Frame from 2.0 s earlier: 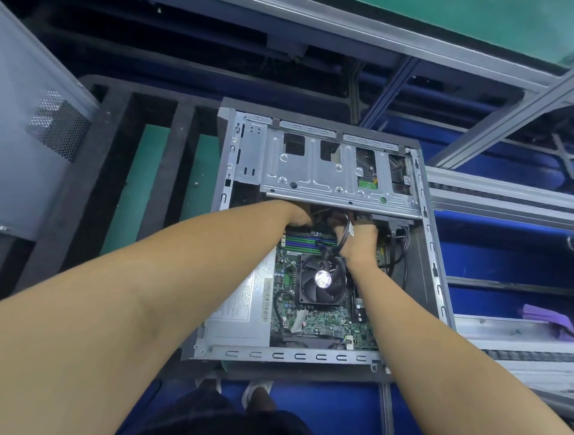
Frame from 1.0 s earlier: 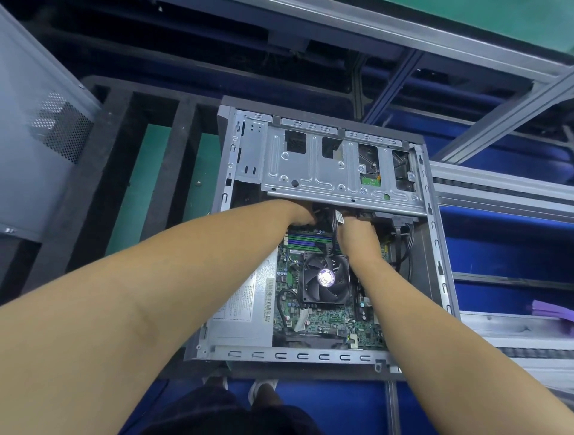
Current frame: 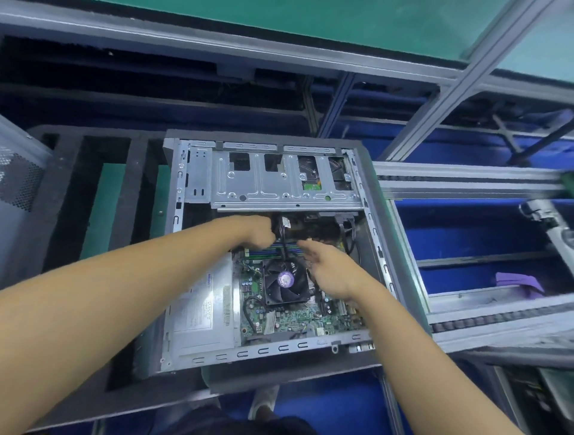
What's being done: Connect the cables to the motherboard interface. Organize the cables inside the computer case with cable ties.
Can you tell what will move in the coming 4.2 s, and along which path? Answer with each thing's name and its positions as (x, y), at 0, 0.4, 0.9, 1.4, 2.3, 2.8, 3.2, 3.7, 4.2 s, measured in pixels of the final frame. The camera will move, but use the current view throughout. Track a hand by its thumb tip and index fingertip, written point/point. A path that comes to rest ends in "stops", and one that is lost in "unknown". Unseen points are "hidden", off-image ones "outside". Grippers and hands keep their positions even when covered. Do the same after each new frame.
black cable bundle: (348, 242) (341, 268) (347, 257) (347, 259) (345, 283) stops
left hand: (268, 233)/(260, 240) (276, 261)/(264, 263) (273, 252)/(262, 256) (262, 251)/(250, 253) (132, 270)/(153, 271) outside outside outside outside
right hand: (320, 271)/(299, 245) (353, 307)/(341, 302) (326, 288)/(330, 289) (338, 279)/(337, 287) (164, 275)/(158, 297) outside outside outside outside

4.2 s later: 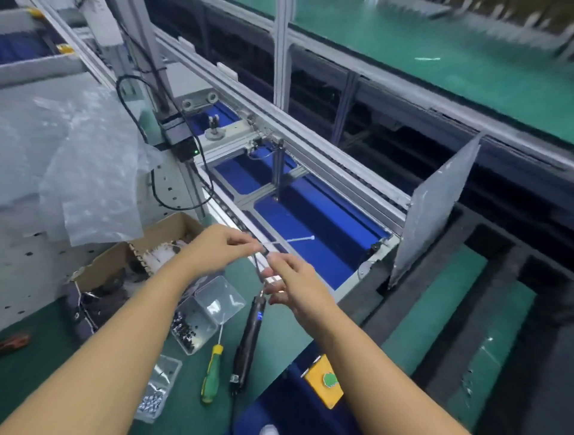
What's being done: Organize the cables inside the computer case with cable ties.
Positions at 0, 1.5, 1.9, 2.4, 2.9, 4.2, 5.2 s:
white cable tie: (289, 240) outside outside outside outside outside outside
left hand: (264, 244)/(264, 248) outside outside outside outside outside outside
right hand: (266, 256)/(261, 262) outside outside outside outside outside outside

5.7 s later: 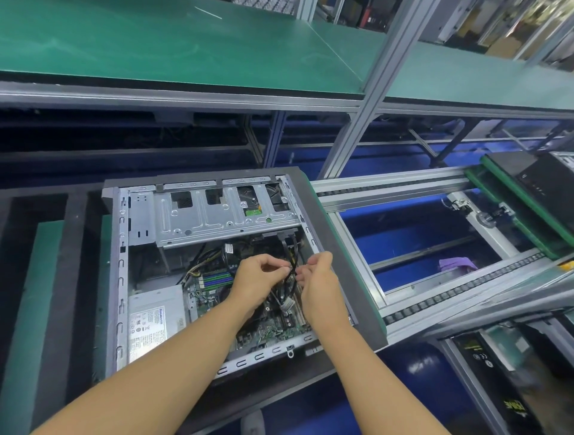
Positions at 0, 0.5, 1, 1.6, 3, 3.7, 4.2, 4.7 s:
left hand: (289, 269)/(288, 266) (291, 270)/(291, 264) (287, 268)/(294, 262) (285, 272)/(286, 263) (293, 277)/(293, 271) (290, 274)/(291, 270) (294, 273)/(293, 270) (277, 275)/(287, 265)
right hand: (303, 261)/(295, 268) (309, 271)/(301, 266) (294, 267)/(290, 267) (302, 265)/(292, 265) (302, 270)/(296, 267) (292, 272)/(297, 279) (312, 277)/(313, 283) (322, 280)/(323, 275)

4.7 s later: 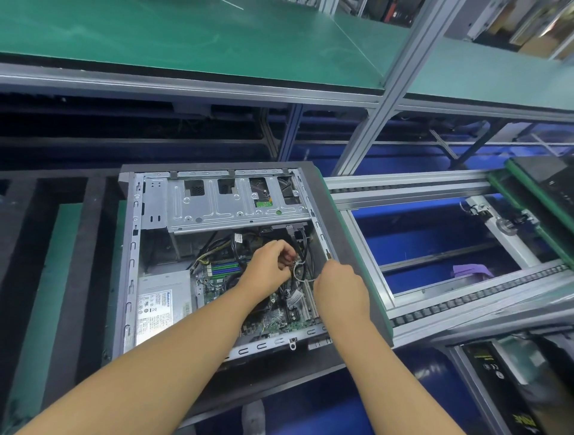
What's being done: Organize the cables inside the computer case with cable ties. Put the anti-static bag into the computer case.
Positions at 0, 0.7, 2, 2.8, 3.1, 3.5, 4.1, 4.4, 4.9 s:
left hand: (284, 268)/(294, 259) (249, 249)/(254, 255) unknown
right hand: (330, 276)/(330, 271) (248, 246)/(242, 247) unknown

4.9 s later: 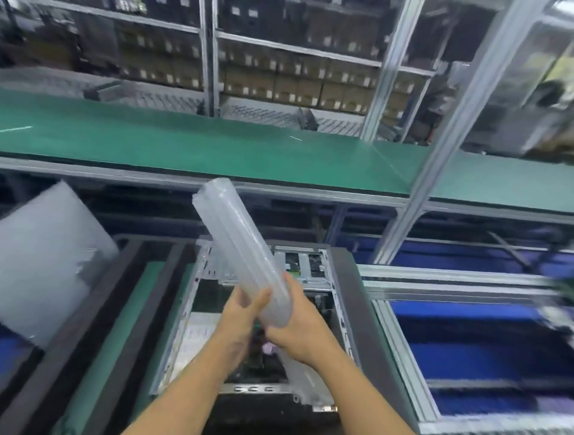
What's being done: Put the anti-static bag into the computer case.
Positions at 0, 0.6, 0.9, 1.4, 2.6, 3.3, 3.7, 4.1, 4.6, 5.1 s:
translucent anti-static bag: (262, 283) (254, 310) (261, 316) (262, 324) (260, 337) stops
left hand: (275, 286)/(266, 277) (239, 276)/(198, 254) (247, 285)/(238, 278) (246, 289)/(222, 274) (233, 309)/(233, 306) (282, 322)/(260, 310) (279, 324)/(260, 311) (276, 326)/(267, 310) (273, 322)/(273, 305) (253, 336)/(272, 308)
right hand: (267, 331)/(278, 270) (269, 343)/(272, 292) (270, 352)/(274, 305) (270, 359)/(280, 319) (271, 360)/(280, 325) (274, 368)/(282, 325) (276, 367)/(280, 319) (276, 367)/(278, 322) (272, 366)/(278, 321) (277, 366)/(283, 325)

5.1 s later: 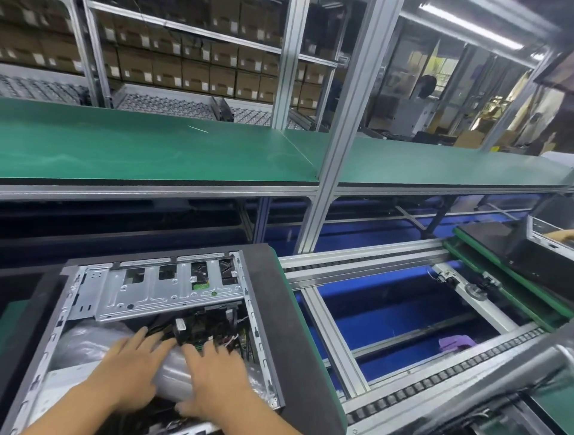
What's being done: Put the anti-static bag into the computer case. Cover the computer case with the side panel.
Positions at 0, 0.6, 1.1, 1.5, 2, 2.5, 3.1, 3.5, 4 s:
translucent anti-static bag: (169, 370) (172, 364) (180, 359) (189, 359) stops
gray metal side panel: outside outside outside outside outside outside outside outside (193, 309)
left hand: (147, 376)/(173, 333) (167, 355)/(160, 321) (117, 368)/(122, 344) (77, 403)/(94, 396) outside outside outside outside (32, 422)/(96, 363)
right hand: (181, 403)/(188, 350) (174, 379)/(182, 340) (125, 374)/(134, 369) (91, 413)/(92, 402) outside outside outside outside (179, 362)/(187, 336)

